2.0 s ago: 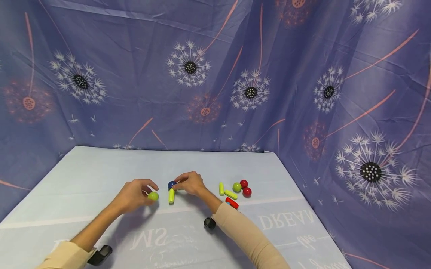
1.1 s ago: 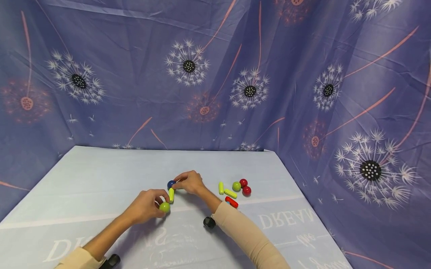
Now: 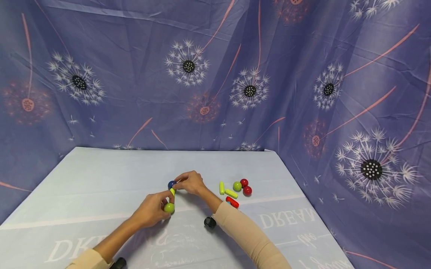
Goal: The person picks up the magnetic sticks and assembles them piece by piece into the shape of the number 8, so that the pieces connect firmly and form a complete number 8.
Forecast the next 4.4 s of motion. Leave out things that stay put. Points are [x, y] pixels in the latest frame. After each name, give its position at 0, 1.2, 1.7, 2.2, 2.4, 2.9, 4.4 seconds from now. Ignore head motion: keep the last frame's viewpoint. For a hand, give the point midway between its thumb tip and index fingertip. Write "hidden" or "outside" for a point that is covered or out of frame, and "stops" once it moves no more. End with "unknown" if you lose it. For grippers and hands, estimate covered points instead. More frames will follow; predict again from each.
left hand: [169, 213] [171, 210] [170, 208] [170, 205] [170, 204] stops
right hand: [172, 186] [172, 186] [172, 185] [172, 183] [176, 178] [193, 176] [216, 202]

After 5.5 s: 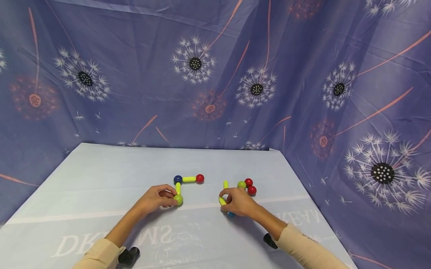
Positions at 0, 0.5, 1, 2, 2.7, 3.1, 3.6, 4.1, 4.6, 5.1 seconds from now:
yellow-green magnetic stick: [223, 203] [222, 203] [217, 200] [198, 196] [193, 198] stops
right hand: [220, 205] [219, 206] [215, 203] [198, 199] [192, 201] stops

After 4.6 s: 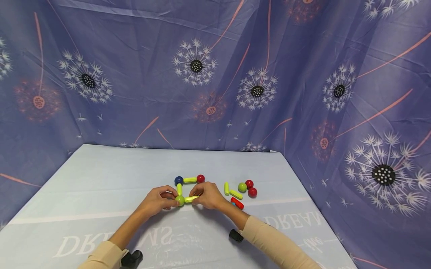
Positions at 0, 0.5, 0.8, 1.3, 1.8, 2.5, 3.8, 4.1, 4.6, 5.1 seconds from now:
right hand: [191, 202] [191, 202] [191, 202] [192, 202] [192, 202] [207, 192] [248, 185] [253, 189] [252, 193] [252, 194]

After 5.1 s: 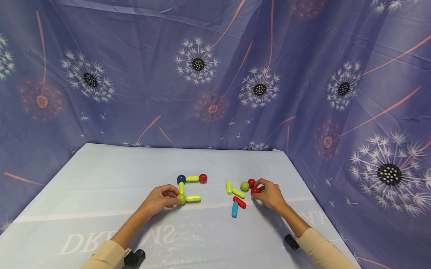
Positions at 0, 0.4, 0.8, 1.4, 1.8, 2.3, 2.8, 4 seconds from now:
red magnetic ball: [255, 191] [255, 192] [251, 185] [235, 182] [221, 187] [213, 194] [210, 196] [205, 197]
right hand: [255, 193] [254, 193] [249, 186] [233, 183] [219, 189] [209, 195] [207, 198] [202, 200]

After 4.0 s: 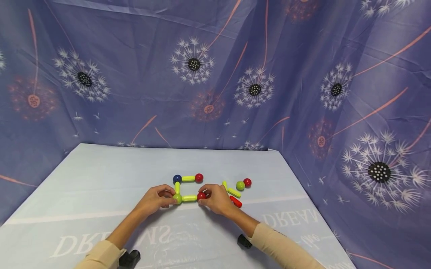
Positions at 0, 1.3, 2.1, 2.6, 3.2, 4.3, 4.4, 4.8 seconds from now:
light blue magnetic stick: [230, 209] [230, 209] [230, 209] [230, 206] [229, 205] [216, 188] [215, 186] [209, 182]
right hand: [198, 199] [209, 189] [226, 204] [225, 210] [225, 210] [214, 189] [213, 188] [206, 185]

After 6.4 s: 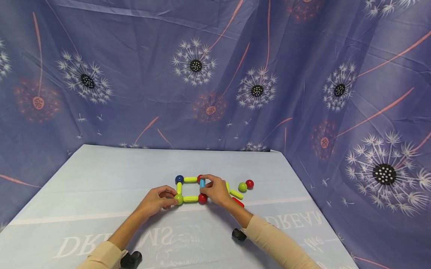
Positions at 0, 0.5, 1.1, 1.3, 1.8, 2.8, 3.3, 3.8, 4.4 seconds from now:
lime green magnetic ball: [179, 199] [179, 199] [179, 199] [179, 199] [179, 199] [180, 194] [181, 188] stops
dark blue magnetic ball: [179, 179] [179, 179] [179, 179] [179, 179] [179, 179] [180, 176] [181, 171] stops
yellow-green magnetic stick: [179, 188] [179, 188] [179, 188] [179, 188] [179, 188] [180, 184] [181, 178] stops
yellow-green magnetic stick: [191, 179] [191, 179] [191, 179] [191, 179] [191, 179] [191, 175] [191, 170] stops
red magnetic ball: [200, 179] [200, 179] [200, 179] [200, 179] [200, 179] [201, 174] [201, 169] stops
yellow-green magnetic stick: [191, 199] [191, 199] [191, 199] [191, 199] [191, 199] [191, 193] [192, 187] stops
red magnetic ball: [203, 199] [203, 199] [203, 199] [203, 199] [203, 199] [203, 193] [203, 186] stops
left hand: [176, 200] [177, 200] [177, 199] [177, 199] [177, 199] [177, 195] [178, 188] stops
right hand: [199, 185] [200, 185] [199, 185] [199, 185] [200, 186] [203, 194] [202, 187] [203, 187] [213, 181]

